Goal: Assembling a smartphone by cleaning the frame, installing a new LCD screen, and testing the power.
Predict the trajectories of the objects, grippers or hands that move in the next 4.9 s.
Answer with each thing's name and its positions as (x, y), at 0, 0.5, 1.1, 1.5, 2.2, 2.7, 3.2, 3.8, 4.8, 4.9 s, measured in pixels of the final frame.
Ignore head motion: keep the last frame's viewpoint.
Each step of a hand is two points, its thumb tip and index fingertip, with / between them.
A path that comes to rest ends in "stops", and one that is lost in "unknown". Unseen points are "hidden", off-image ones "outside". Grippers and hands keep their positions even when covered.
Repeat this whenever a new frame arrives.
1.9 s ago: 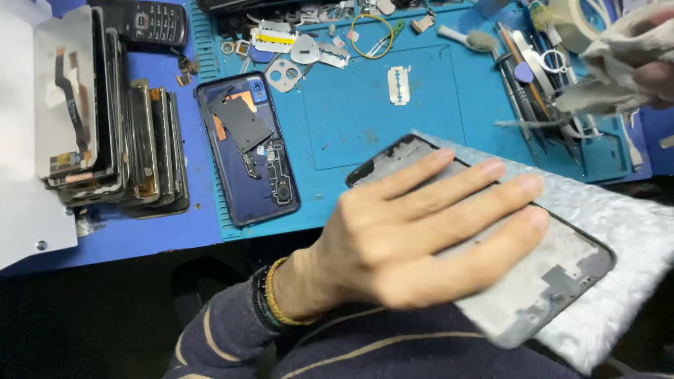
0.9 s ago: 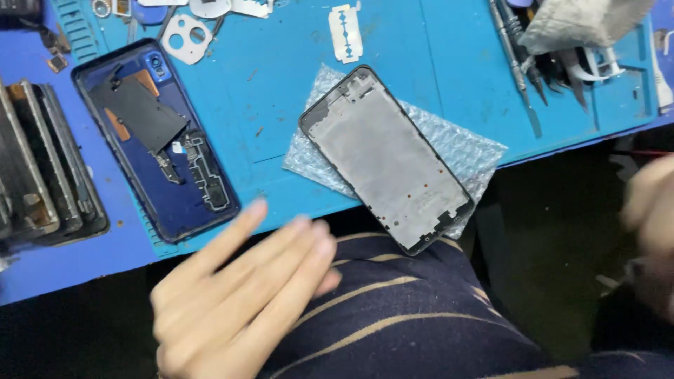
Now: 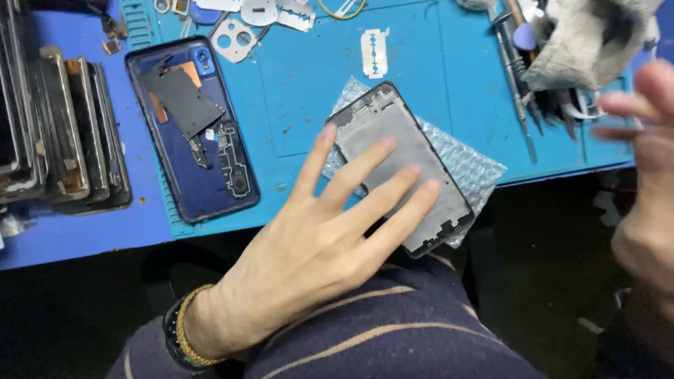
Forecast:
phone frame with gray metal plate: (400, 168) (415, 180) (414, 103) (395, 133) (346, 76) (329, 86) (363, 88) (393, 124) (397, 169) (400, 155)
gray cleaning cloth: (590, 42) outside (652, 0) stops
small white brush: (476, 4) (476, 4) outside outside (474, 173) (433, 178) (486, 132) (528, 12) (547, 5) (439, 211)
left hand: (395, 235)/(429, 192) (416, 196)/(462, 174) (478, 153)/(405, 42) (285, 114)/(414, 59) (260, 91)/(382, 60) (237, 115)/(360, 55) (242, 69)/(363, 10) (305, 69)/(425, 64) (328, 105)/(442, 100) (334, 111)/(445, 129)
right hand: (619, 151)/(639, 96) (654, 48)/outside (475, 30)/(474, 1) (464, 26)/(473, 2) (497, 180)/(497, 166) (479, 155)/(481, 152) (526, 123)/(517, 115) (528, 63)/(532, 61) (531, 106)/(529, 93) (490, 154)/(484, 140)

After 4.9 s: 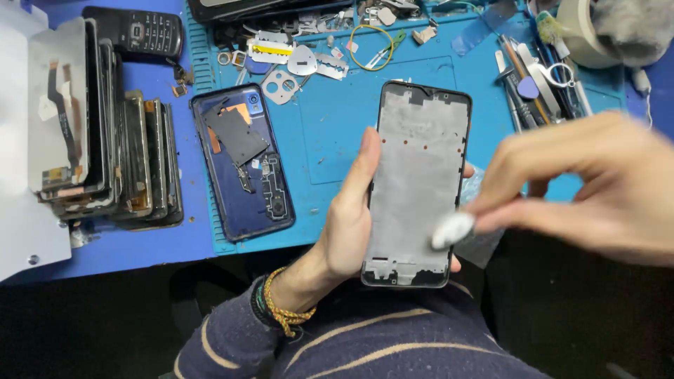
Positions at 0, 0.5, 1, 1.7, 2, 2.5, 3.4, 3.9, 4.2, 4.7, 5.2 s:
phone frame with gray metal plate: (416, 183) (414, 194) (418, 199) (418, 196) (418, 192) (414, 195) (376, 153) (342, 142) (310, 145) (310, 141) (359, 174)
small white brush: (455, 228) (578, 7) (432, 118) (523, 102) (402, 270) outside (401, 280) (489, 164) (478, 141) (454, 190) (453, 99)
left hand: (362, 139)/(456, 155) (365, 141)/(451, 151) (372, 146)/(461, 171) (356, 145)/(431, 123) (350, 141)/(445, 151) (332, 147)/(445, 159) (308, 121)/(405, 144) (262, 120)/(372, 114) (231, 136)/(346, 119) (242, 147)/(348, 116) (287, 168)/(381, 136)
right hand: (497, 175)/(491, 164) (530, 92)/(532, 89) (466, 127)/(480, 112) (535, 119)/(539, 112) (449, 248)/(425, 224) (477, 145)/(442, 121) (442, 253)/(432, 241) (508, 179)/(503, 169) (497, 179)/(498, 169) (478, 200)/(483, 187) (479, 124)/(489, 105)

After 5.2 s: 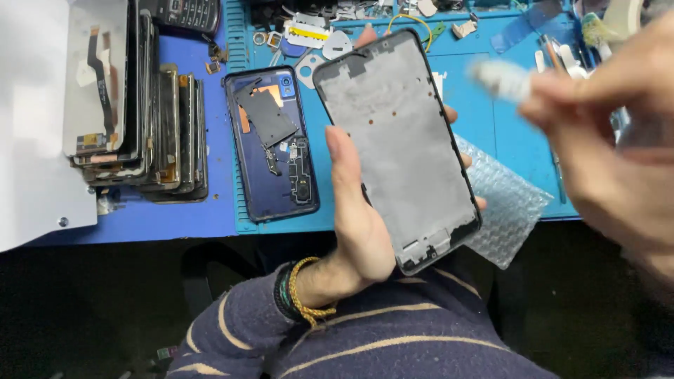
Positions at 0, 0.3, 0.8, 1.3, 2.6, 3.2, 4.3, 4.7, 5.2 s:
phone frame with gray metal plate: (398, 151) (441, 185) (272, 204) (376, 179) (439, 180) (455, 167) (429, 157) stops
bubble wrap pouch: (500, 200) (500, 200) (500, 200) (500, 200) (425, 165) (454, 175) (407, 159) stops
gray cleaning cloth: hidden hidden hidden hidden hidden hidden (495, 268) (355, 323) (544, 171)
small white brush: (505, 80) (491, 6) (520, 163) (494, 66) stops
left hand: (323, 138)/(425, 113) (365, 144)/(470, 160) (183, 191)/(295, 135) (340, 190)/(328, 110) (370, 259)/(363, 257) (389, 270)/(396, 272) (383, 311)/(342, 213) (336, 336)/(338, 299) (362, 296)/(365, 290)
right hand: (533, 109)/(548, 88) (532, 91)/(541, 78) (538, 167)/(541, 154) (524, 178)/(550, 146) (444, 241)/(466, 149) (476, 222)/(466, 154) (518, 328)/(517, 277) (421, 326)/(419, 283) (634, 209)/(646, 190)

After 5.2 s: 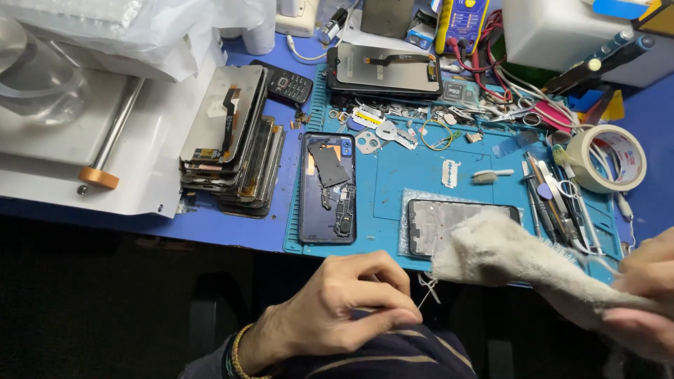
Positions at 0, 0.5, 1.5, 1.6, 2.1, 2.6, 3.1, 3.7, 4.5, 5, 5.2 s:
gray cleaning cloth: (532, 268) (639, 176) hidden hidden hidden (612, 211) stops
LCD screen with flex cables: (385, 67) (385, 67) (362, 58) (364, 57) (375, 63) (383, 70) (508, 273) (533, 331) (521, 324) (505, 329) (517, 321)
left hand: (409, 325)/(413, 320) (407, 332)/(415, 321) (368, 301)/(377, 275) (368, 301)/(376, 269) (369, 299)/(373, 253) (370, 292)/(371, 242) (411, 208)/(422, 166) (467, 289)/(489, 274) (462, 277)/(484, 229) (455, 278)/(477, 243) (454, 283)/(474, 248)
right hand: (606, 312)/(613, 296) (591, 181)/(604, 163) (402, 95)/(389, 49) (403, 99)/(388, 51) (419, 103)/(407, 58) (423, 92)/(423, 83) (518, 227)/(532, 232) (511, 297)/(519, 279) (499, 304)/(509, 289) (516, 348)/(505, 285) (540, 331)/(517, 277)

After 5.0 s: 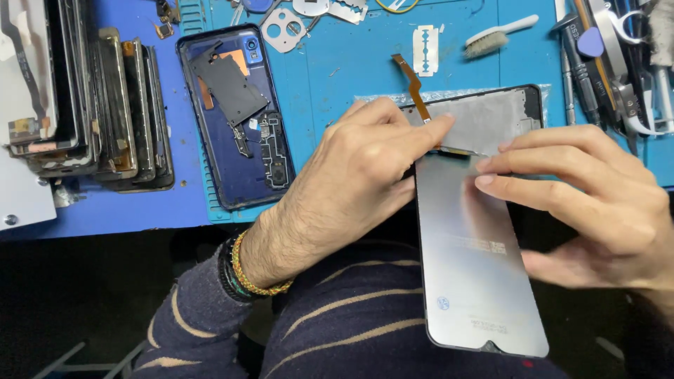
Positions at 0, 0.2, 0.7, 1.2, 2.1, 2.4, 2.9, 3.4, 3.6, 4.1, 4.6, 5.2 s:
LCD screen with flex cables: (476, 253) (494, 250) (488, 257) (484, 257) (489, 260) (492, 260) (500, 266) (494, 264) (494, 264) (499, 269) (501, 265) (480, 196)
small blue adhesive liner: hidden hidden hidden hidden hidden hidden (435, 166) (465, 178) (508, 191) (567, 13) (554, 35) (554, 35)
left hand: (420, 174)/(449, 119) (419, 181)/(444, 127) (421, 180)/(443, 120) (419, 184)/(436, 136) (425, 185)/(428, 141) (425, 185)/(429, 147) (426, 193)/(433, 147) (425, 193)/(434, 148) (428, 191)/(431, 145) (431, 199)/(440, 147) (432, 199)/(439, 145) (420, 170)/(484, 82)
right hand: (497, 260)/(491, 178) (529, 254)/(507, 171) (447, 167)/(439, 139) (444, 180)/(436, 150) (448, 177)/(449, 150) (448, 170)/(452, 147) (458, 177)/(451, 157) (487, 185)/(485, 171) (529, 200)/(528, 184) (580, 30)/(584, 26) (619, 136)/(622, 131) (522, 183)/(517, 163)

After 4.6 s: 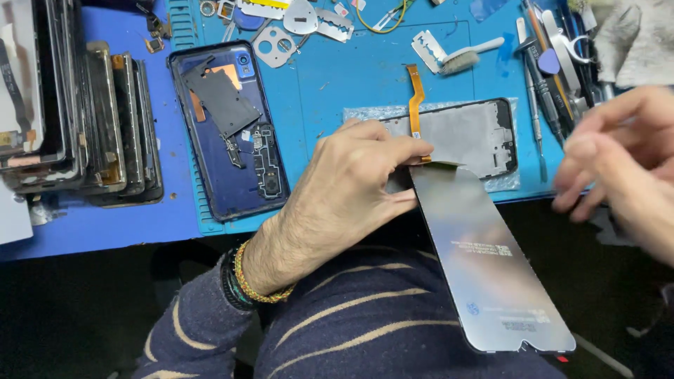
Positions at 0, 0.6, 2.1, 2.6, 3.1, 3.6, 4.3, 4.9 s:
LCD screen with flex cables: (484, 255) (462, 191) (495, 140) (502, 152) (448, 141) (429, 142) (428, 129) (441, 116)
left hand: (418, 199)/(422, 148) (409, 168)/(463, 83) (471, 142)/(451, 60) (427, 205)/(458, 138) (353, 171)/(371, 116) (396, 172)/(368, 91) (406, 166)/(347, 65) (393, 176)/(349, 62)
right hand: (573, 139)/(575, 135) (497, 180)/(491, 163) (587, 118)/(534, 117) (572, 124)/(526, 124) (455, 100)/(448, 98) (434, 99)/(423, 92) (429, 111)/(418, 108) (433, 105)/(421, 104)

